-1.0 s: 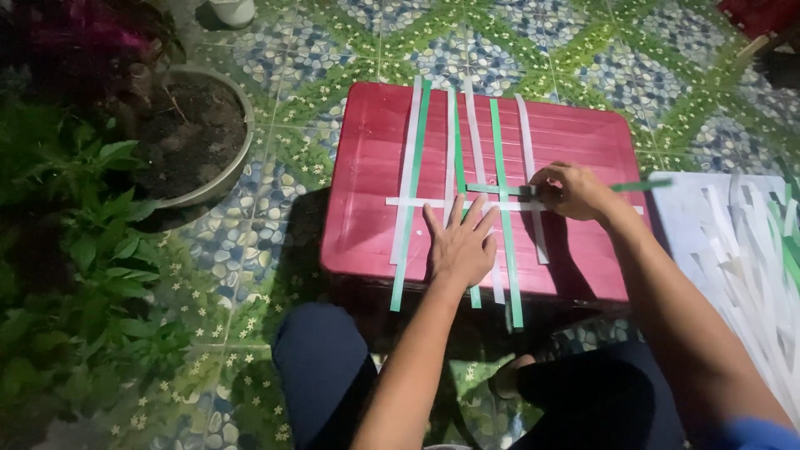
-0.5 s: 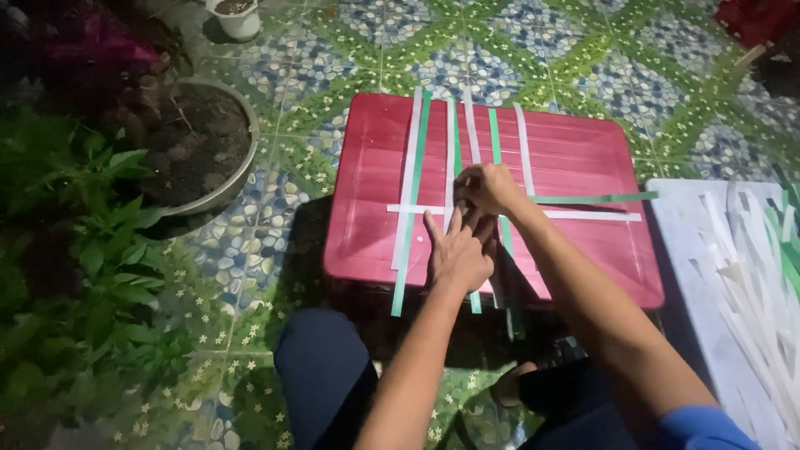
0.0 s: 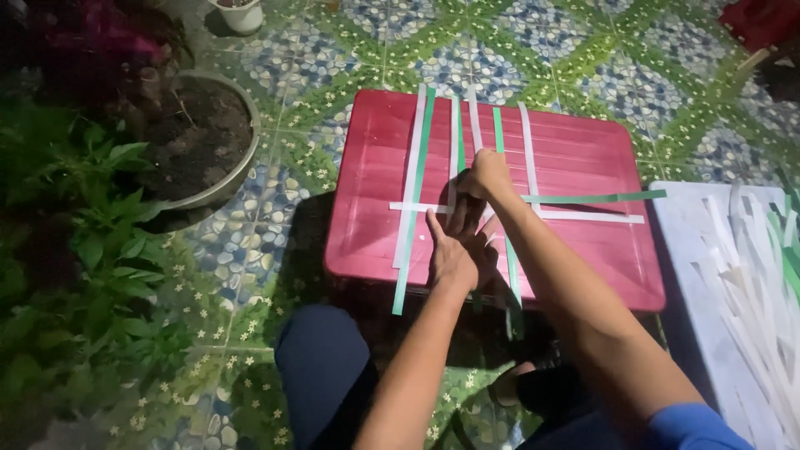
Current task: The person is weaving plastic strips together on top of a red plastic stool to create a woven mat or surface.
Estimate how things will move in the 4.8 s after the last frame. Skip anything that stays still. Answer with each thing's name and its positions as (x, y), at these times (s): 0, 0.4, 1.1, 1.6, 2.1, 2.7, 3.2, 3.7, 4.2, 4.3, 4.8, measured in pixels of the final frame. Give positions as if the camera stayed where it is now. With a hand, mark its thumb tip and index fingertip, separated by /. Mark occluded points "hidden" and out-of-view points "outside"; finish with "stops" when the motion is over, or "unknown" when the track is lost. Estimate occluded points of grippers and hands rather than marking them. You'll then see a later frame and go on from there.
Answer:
green plastic strip: (565, 199) (565, 199) (569, 199) (556, 192) (562, 188) (562, 203) (559, 196) (557, 204) (553, 202) stops
white plastic strip: (478, 144) (478, 144) (478, 144) (478, 144) (478, 144) (478, 144) (478, 144) (478, 144) (472, 178) stops
left hand: (495, 244)/(497, 216) (494, 243)/(498, 219) (493, 245)/(496, 218) (492, 245)/(498, 218) (481, 259)/(478, 239) (487, 256)/(480, 243) (485, 255)/(479, 244) (488, 254)/(483, 238) (493, 247)/(488, 237) (494, 246)/(489, 235) (495, 243)/(495, 224)
right hand: (458, 188)/(473, 173) (457, 192)/(469, 179) (461, 185)/(463, 180) (466, 187)/(464, 181) (477, 194)/(471, 182) (470, 201)/(468, 190) (474, 199)/(475, 185) (473, 201)/(474, 183) (482, 194)/(481, 179) stops

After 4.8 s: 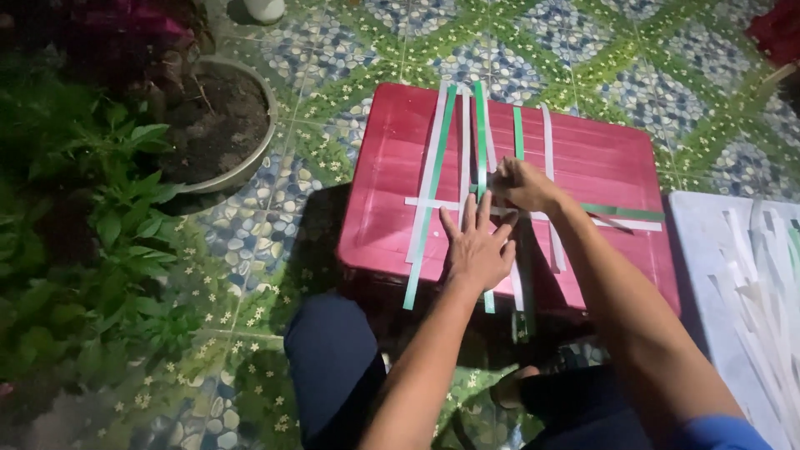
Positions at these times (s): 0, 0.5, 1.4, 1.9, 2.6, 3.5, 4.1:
green plastic strip: (566, 205) (568, 196) (553, 202) (542, 199) (535, 205) (530, 205) (526, 204)
white plastic strip: (428, 171) (428, 171) (428, 171) (428, 171) (428, 171) (428, 171) (409, 165)
left hand: (511, 244)/(512, 225) (512, 244)/(507, 232) (515, 245)/(509, 229) (516, 245)/(514, 223) (513, 245)/(508, 226) (489, 259)/(501, 222) (486, 267)/(488, 228)
right hand: (501, 195)/(503, 180) (488, 201)/(492, 180) (506, 203)/(503, 185) (511, 205)/(509, 182) (494, 197)/(490, 179) (429, 178)/(431, 173) (414, 186)/(438, 172)

